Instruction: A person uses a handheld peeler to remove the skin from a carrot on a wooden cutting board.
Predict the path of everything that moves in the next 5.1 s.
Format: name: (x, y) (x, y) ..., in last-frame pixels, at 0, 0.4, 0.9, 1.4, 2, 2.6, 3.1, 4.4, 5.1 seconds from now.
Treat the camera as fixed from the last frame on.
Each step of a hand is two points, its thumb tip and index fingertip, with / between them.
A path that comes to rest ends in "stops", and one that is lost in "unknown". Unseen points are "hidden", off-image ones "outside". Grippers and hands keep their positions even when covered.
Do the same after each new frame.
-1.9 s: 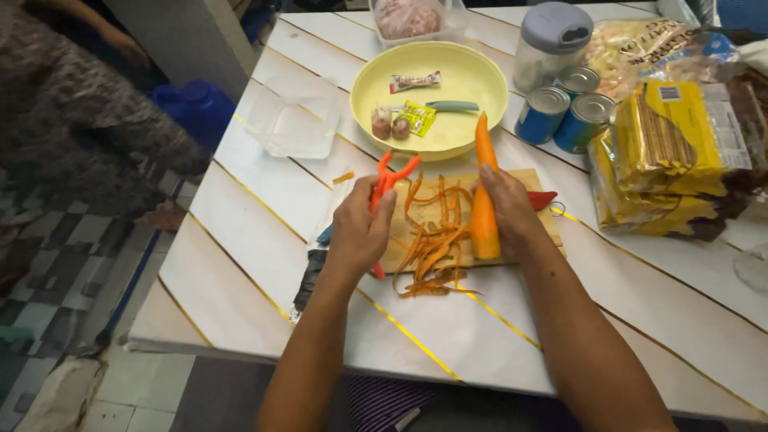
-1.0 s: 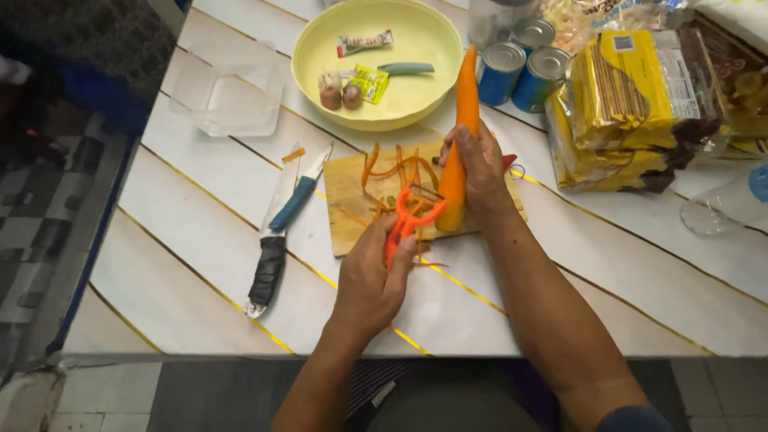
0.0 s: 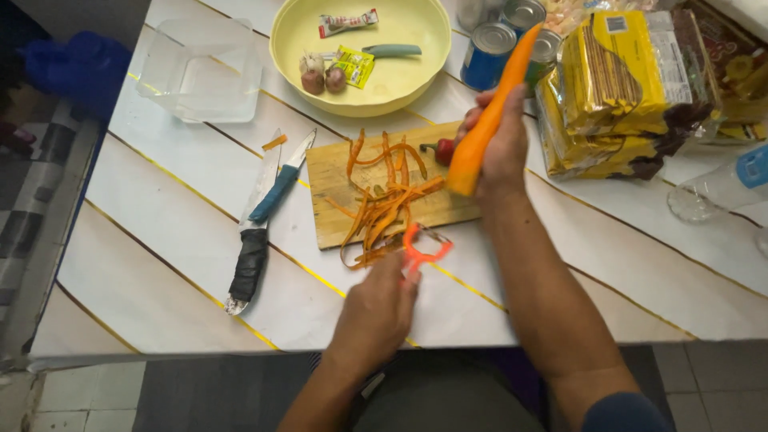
orange carrot: (491, 115) (479, 121) (489, 120) (466, 118) (477, 125) (479, 126) (465, 128) (454, 135) (454, 133)
orange Y-shaped peeler: (415, 264) (417, 240) (411, 253) (414, 228) (405, 252) (404, 252) (413, 235) (396, 231) (403, 231)
left hand: (415, 277)/(406, 265) (423, 251)/(411, 228) (417, 261)/(408, 246) (421, 235)/(407, 215) (410, 263)/(402, 249) (411, 261)/(396, 254) (421, 240)/(405, 221) (404, 238)/(392, 222) (409, 240)/(396, 225)
right hand: (527, 89)/(482, 102) (518, 90)/(464, 106) (525, 90)/(482, 103) (488, 96)/(460, 105) (503, 87)/(480, 112) (504, 93)/(480, 104) (479, 92)/(472, 103) (472, 103)/(452, 108) (471, 92)/(462, 104)

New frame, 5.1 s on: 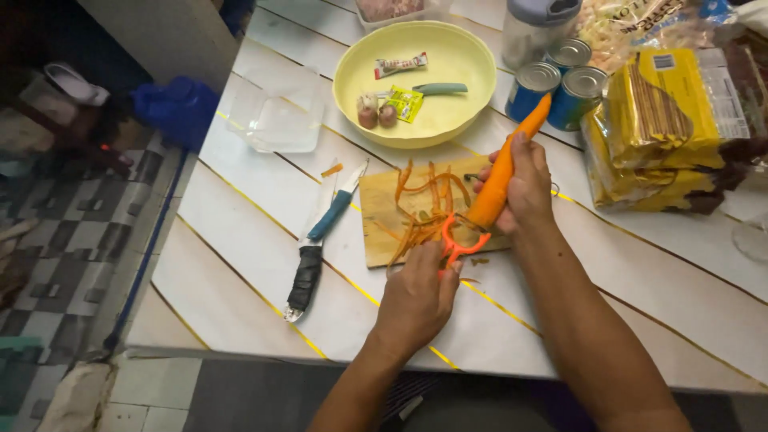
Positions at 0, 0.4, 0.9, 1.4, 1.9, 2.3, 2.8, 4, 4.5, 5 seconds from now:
orange carrot: (504, 168) (522, 164) (499, 168) (490, 168) (501, 164) (504, 161) (521, 166) (473, 175) (462, 200) (465, 204)
orange Y-shaped peeler: (452, 257) (432, 272) (430, 259) (424, 244) (431, 250) (460, 252) (444, 266) (389, 239) (377, 225) (377, 242)
left hand: (458, 265)/(446, 251) (434, 281)/(426, 268) (439, 269)/(426, 249) (437, 251)/(426, 233) (443, 257)/(429, 239) (469, 257)/(455, 239) (451, 277)/(437, 263) (396, 242)/(386, 231) (382, 231)/(373, 211) (383, 249)/(375, 232)
right hand: (521, 132)/(513, 142) (548, 131)/(527, 146) (516, 142)/(500, 138) (504, 140)/(485, 139) (517, 137)/(499, 131) (516, 138)/(502, 132) (553, 134)/(530, 133) (466, 182)/(464, 147) (453, 216)/(443, 185) (458, 217)/(443, 193)

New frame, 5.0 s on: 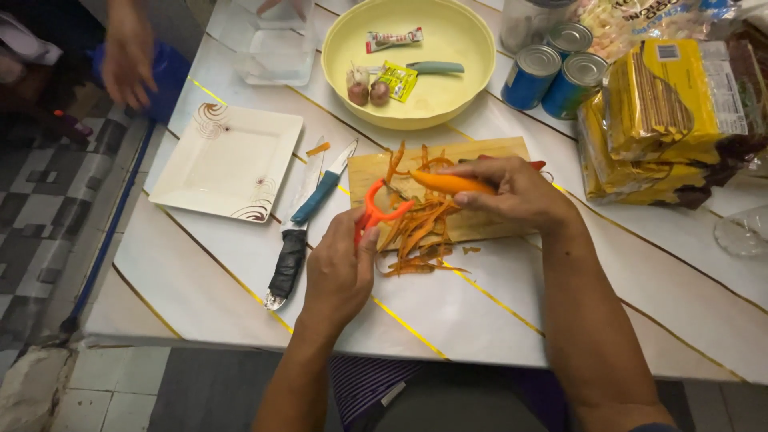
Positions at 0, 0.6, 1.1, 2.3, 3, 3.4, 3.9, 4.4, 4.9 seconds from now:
orange carrot: (462, 185) (480, 210) (476, 213) (477, 228) (474, 224) (501, 224) (524, 230) (528, 237) (531, 250)
orange Y-shaped peeler: (368, 223) (367, 221) (364, 219) (383, 226) (361, 236) (375, 241) (379, 235) (384, 239) (399, 235)
left hand: (375, 231)/(366, 213) (373, 226)/(365, 205) (368, 225)/(362, 201) (388, 233)/(384, 209) (364, 242)/(363, 216) (384, 246)/(381, 220) (383, 238)/(385, 221) (389, 244)/(389, 227) (409, 240)/(418, 228)
right hand: (454, 198)/(439, 172) (463, 208)/(445, 198) (454, 223)/(435, 204) (449, 224)/(426, 225) (447, 216)/(432, 224) (458, 211)/(466, 235) (490, 213)/(477, 236) (489, 209)/(474, 239) (482, 218)/(484, 263)

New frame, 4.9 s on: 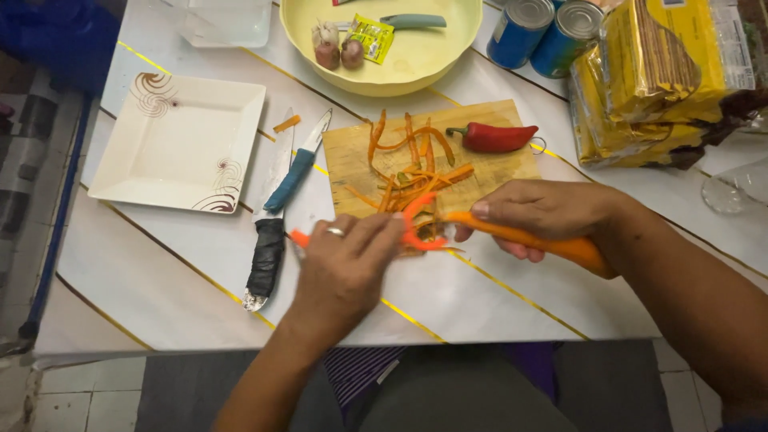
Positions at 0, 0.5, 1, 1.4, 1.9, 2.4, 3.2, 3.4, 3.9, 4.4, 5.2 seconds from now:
orange carrot: (532, 238) (534, 244) (545, 238) (524, 242) (518, 182) (474, 192) (452, 193) (442, 190) (378, 192) (369, 204) (349, 201)
orange Y-shaped peeler: (386, 234) (388, 239) (384, 249) (378, 234) (392, 277) (404, 280) (393, 269) (389, 264) (320, 266) (301, 266) (281, 267)
left hand: (398, 239)/(408, 224) (401, 246)/(400, 221) (388, 257)/(390, 229) (383, 240)/(380, 211) (423, 271)/(414, 244) (433, 263)/(425, 249) (430, 265)/(398, 236) (426, 263)/(396, 242) (350, 262)/(319, 242) (338, 269)/(296, 245) (328, 265)/(296, 231)
right hand: (476, 204)/(479, 252) (481, 207)/(469, 237) (499, 187)/(479, 227) (513, 155)/(466, 193) (556, 90)/(502, 118) (537, 113)/(458, 125) (472, 157)/(420, 133) (462, 158)/(407, 130) (391, 189)/(375, 158) (388, 196)/(371, 169) (393, 200)/(369, 165)

